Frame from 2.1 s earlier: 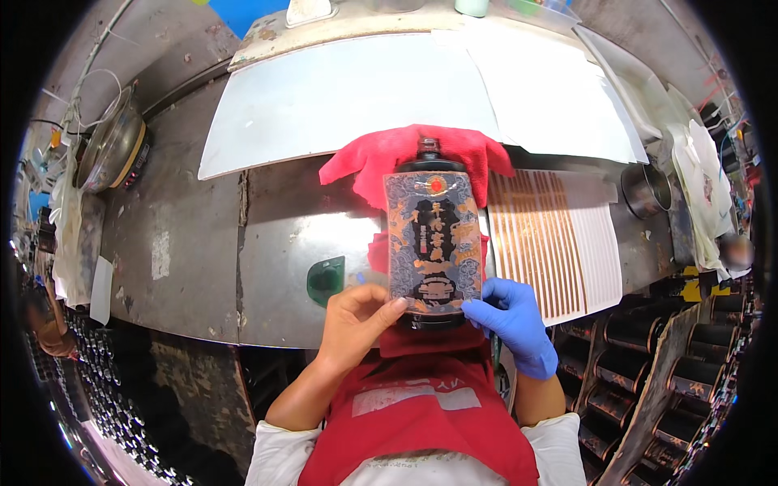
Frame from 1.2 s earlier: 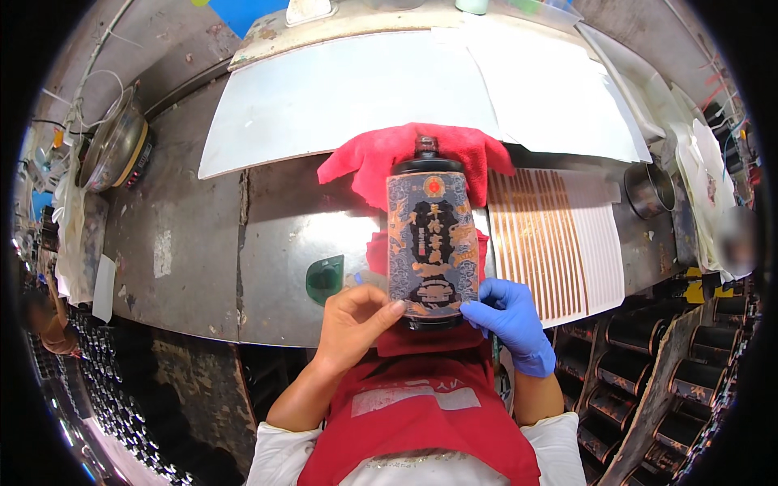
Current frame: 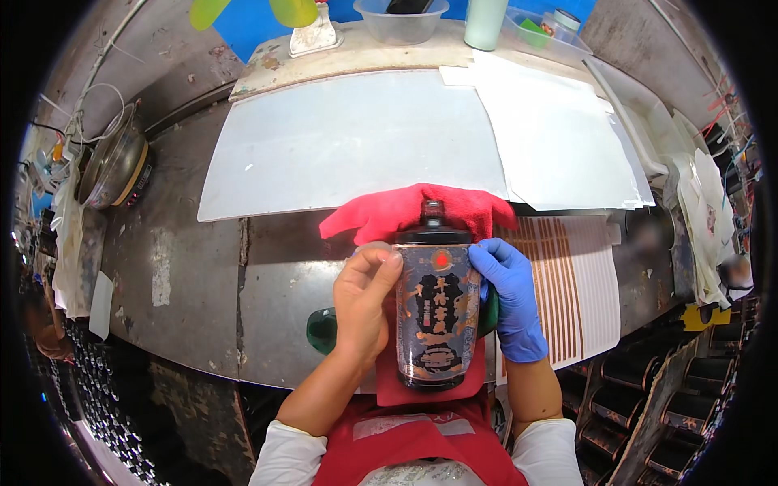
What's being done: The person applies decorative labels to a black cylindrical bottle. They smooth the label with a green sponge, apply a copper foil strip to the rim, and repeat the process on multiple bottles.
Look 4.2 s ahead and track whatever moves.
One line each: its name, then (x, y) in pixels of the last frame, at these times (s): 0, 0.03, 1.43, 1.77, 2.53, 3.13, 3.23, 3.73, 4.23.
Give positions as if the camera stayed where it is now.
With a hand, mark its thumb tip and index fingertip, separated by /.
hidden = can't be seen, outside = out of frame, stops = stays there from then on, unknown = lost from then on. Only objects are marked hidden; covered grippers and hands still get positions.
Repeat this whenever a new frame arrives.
small green squeegee: (321, 330) (321, 330) (321, 330) (321, 330) (321, 330) (332, 329) (336, 331) (323, 343) (392, 300)
large green squeegee: (489, 312) (489, 312) (487, 396) (493, 396) (473, 315) (515, 335) (538, 307) (446, 217) (466, 305)
left hand: (395, 259)/(392, 260) (393, 258)/(390, 256) (408, 370)/(382, 295) (405, 383)/(381, 336) (417, 316)/(379, 246) (339, 332)/(320, 299) (340, 337)/(323, 307) (331, 336)/(318, 317) (397, 279)/(385, 263)
right hand: (472, 250)/(469, 252) (473, 250)/(470, 250) (462, 349)/(475, 297) (457, 362)/(458, 312) (461, 252)/(432, 261) (525, 319)/(512, 291) (536, 308)/(528, 277) (454, 228)/(439, 205) (473, 304)/(492, 272)

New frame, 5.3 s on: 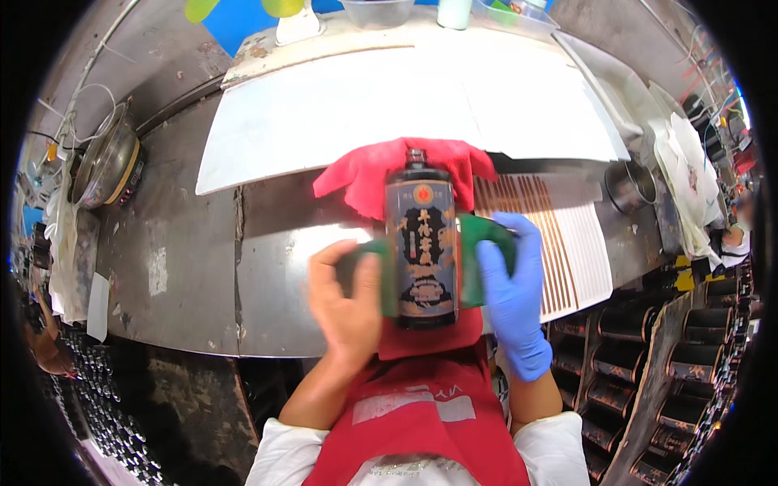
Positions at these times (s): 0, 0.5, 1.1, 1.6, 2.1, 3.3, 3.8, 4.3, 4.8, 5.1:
black cylindrical bottle: (423, 247) (415, 250) (396, 251) (388, 251) (409, 249) (420, 246) (419, 243) (421, 244) (414, 245) (421, 244)
ornate grey and copper label: (423, 249) (414, 251) (393, 253) (378, 252) (410, 250) (428, 251) (427, 249) (436, 245) (426, 247) (435, 248)
small green squeegee: (368, 276) (365, 284) (324, 290) stops
large green squeegee: (484, 255) (462, 266) (460, 320) (442, 255) (464, 185) (445, 217) (439, 169) (410, 156) (429, 225) (408, 333)
left hand: (371, 256)/(355, 243) (360, 268)/(351, 259) (374, 311)/(339, 263) (371, 321)/(353, 269) (389, 318)/(367, 275) (416, 335)/(361, 275) (421, 329)/(407, 262) (429, 334)/(422, 287) (410, 358)/(403, 325) (389, 355)/(365, 318)
right hand: (487, 247)/(499, 222) (467, 253)/(473, 232) (463, 326)/(464, 305) (459, 267)/(467, 256) (462, 208)/(469, 191) (457, 225)/(457, 203) (443, 181)/(442, 149) (423, 165)/(414, 143) (441, 243)/(429, 220) (429, 356)/(402, 339)

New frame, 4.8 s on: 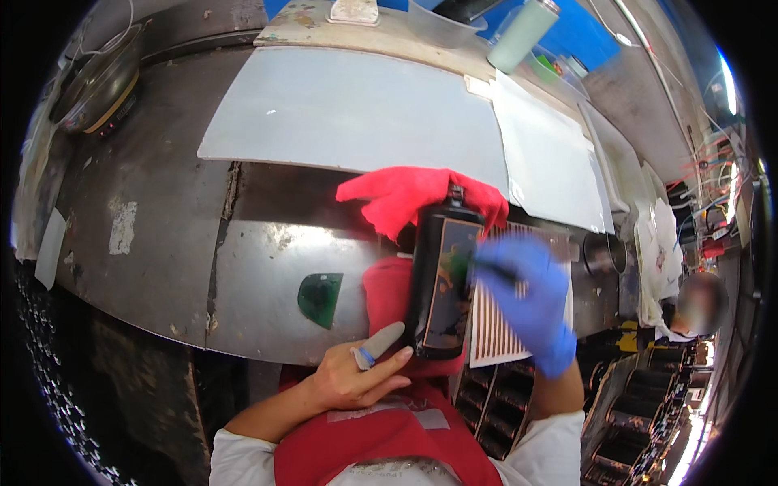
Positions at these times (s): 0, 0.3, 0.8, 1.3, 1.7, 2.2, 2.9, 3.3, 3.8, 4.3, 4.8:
black cylindrical bottle: (442, 278) (449, 279) (447, 280) (446, 281) (445, 278) (445, 278) (445, 278) (445, 278) (445, 278) (445, 278) (419, 284)
ornate grey and copper label: (453, 283) (462, 286) (456, 287) (455, 288) (464, 284) (464, 284) (464, 284) (464, 284) (464, 284) (464, 284) (414, 291)
large green squeegee: (472, 267) (420, 360) (525, 381) (544, 390) (609, 359) (581, 310) (568, 296) (564, 295) (559, 297) (550, 295) (532, 291)
copper foil strip: hidden hidden hidden (549, 336) (570, 360) (499, 249) (500, 239) (499, 240) (497, 241) (480, 243) (455, 233)
left hand: (403, 380)/(412, 351) (383, 374)/(372, 337) (424, 340)/(412, 271) (426, 367)/(408, 288) (552, 372)/(557, 348) (424, 235)/(416, 234) (437, 214)/(429, 218) (441, 216)/(429, 217) (445, 210)/(423, 210) (437, 247)/(419, 235) (416, 377)/(400, 303)
right hand: (476, 286)/(477, 264) (433, 382)/(416, 366) (545, 355)/(534, 363) (558, 359)/(555, 358) (578, 360)/(582, 352) (580, 263)/(577, 265) (568, 255)/(565, 258) (563, 255)/(560, 257) (558, 256)/(555, 258) (550, 254)/(545, 257) (525, 248)/(522, 252)

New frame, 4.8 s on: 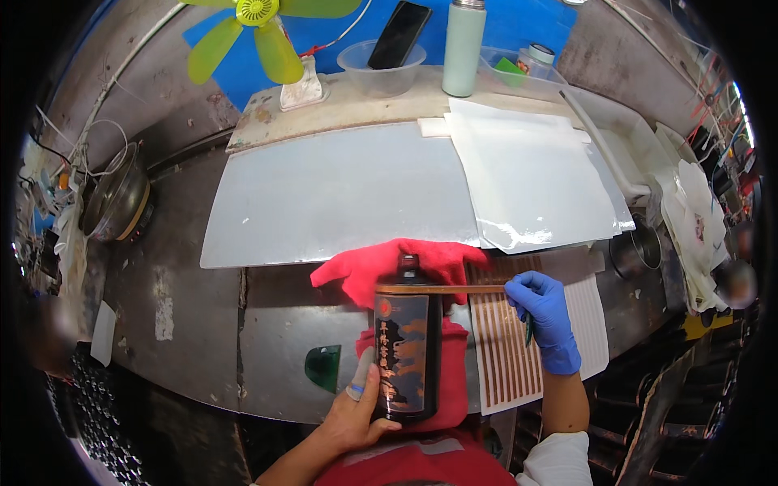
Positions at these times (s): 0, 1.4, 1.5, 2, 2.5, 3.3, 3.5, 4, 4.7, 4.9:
ornate grey and copper label: (397, 354) hidden hidden hidden hidden (426, 349) (409, 350) (383, 349) (400, 348) (404, 348)
large green squeegee: (529, 329) (468, 336) (465, 336) (487, 332) (504, 340) (456, 306) (471, 305) (466, 305) (447, 292) (457, 302)
copper foil strip: (432, 289) (405, 290) (403, 289) (406, 287) stops
left hand: (409, 431)/(378, 369) (442, 418)/(443, 377) (442, 416)/(440, 376) (412, 427)/(384, 369) (408, 292)/(366, 237) (435, 416)/(403, 352) (419, 423)/(366, 348) (415, 427)/(368, 359) (430, 423)/(417, 383) (421, 418)/(396, 366)
right hand: (512, 285)/(512, 290) (437, 285)/(441, 292) (435, 285)/(440, 292) (462, 281)/(466, 288) (505, 292)/(485, 309) (456, 294)/(463, 268) (470, 293)/(477, 270) (465, 290)/(476, 267) (453, 283)/(463, 258) (458, 289)/(465, 267)

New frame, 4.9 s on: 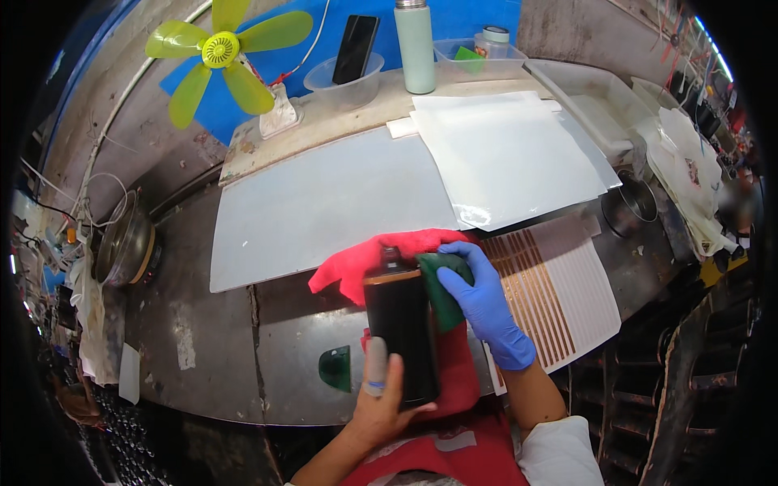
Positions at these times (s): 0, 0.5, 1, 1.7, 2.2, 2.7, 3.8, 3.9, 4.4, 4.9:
ornate grey and copper label: (403, 338) (415, 335) (408, 334) (415, 334) (415, 334) (415, 334) (415, 334) (415, 334) (397, 336) (383, 326)
large green squeegee: (444, 286) (498, 310) (566, 376) (579, 413) (583, 405) (585, 392) (580, 382) (579, 381) (545, 386) (519, 396)
copper foil strip: hidden hidden hidden (538, 419) (467, 400) (476, 386) (476, 385) (489, 383) (457, 391) (450, 389)
left hand: (431, 404)/(395, 354) (421, 411)/(364, 345) (399, 384)/(368, 342) (516, 431)/(522, 411) (378, 415)/(379, 413) (395, 401)/(391, 399) (397, 397)/(383, 384) (392, 388)/(376, 376) (413, 403)/(374, 353) (434, 398)/(404, 345)
right hand: (442, 272)/(446, 251) (508, 296)/(504, 277) (577, 339)/(572, 351) (544, 413)/(549, 412) (573, 365)/(574, 367) (573, 349)/(574, 354) (565, 344)/(565, 349) (563, 343)/(564, 347) (521, 358)/(523, 357) (491, 367)/(495, 368)

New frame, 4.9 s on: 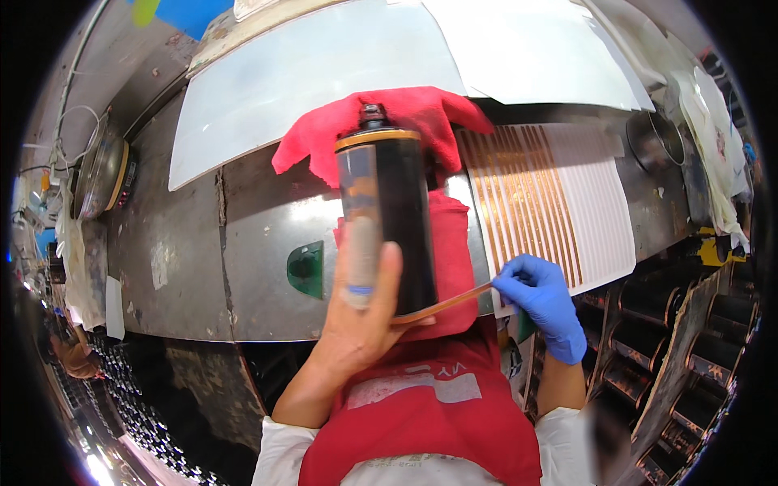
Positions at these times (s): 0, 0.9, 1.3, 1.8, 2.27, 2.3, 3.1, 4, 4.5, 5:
ornate grey and copper label: (359, 213) hidden hidden hidden (426, 221) stops
large green squeegee: (525, 326) (503, 335) (490, 340) (484, 337) (480, 334) (482, 334) (471, 340) (488, 293) (485, 294) (503, 290)
copper foil strip: (442, 305) (417, 321) (425, 316) (410, 317) (398, 317) (399, 317) (391, 315) (394, 317) (412, 316) (402, 316)
left hand: (422, 315)/(386, 239) (381, 315)/(361, 243) (387, 315)/(364, 239) (442, 331)/(424, 264) (396, 323)/(344, 246) (394, 322)/(343, 245) (410, 307)/(347, 221) (411, 314)/(345, 216) (402, 310)/(333, 213) (414, 316)/(356, 231)
right hand: (495, 283)/(499, 285) (459, 327)/(464, 321) (470, 314)/(475, 311) (449, 293)/(451, 293) (448, 290)/(447, 289) (447, 290)/(446, 289) (438, 289)/(440, 291) (499, 248)/(479, 242) (494, 251)/(476, 243) (503, 278)/(509, 244)

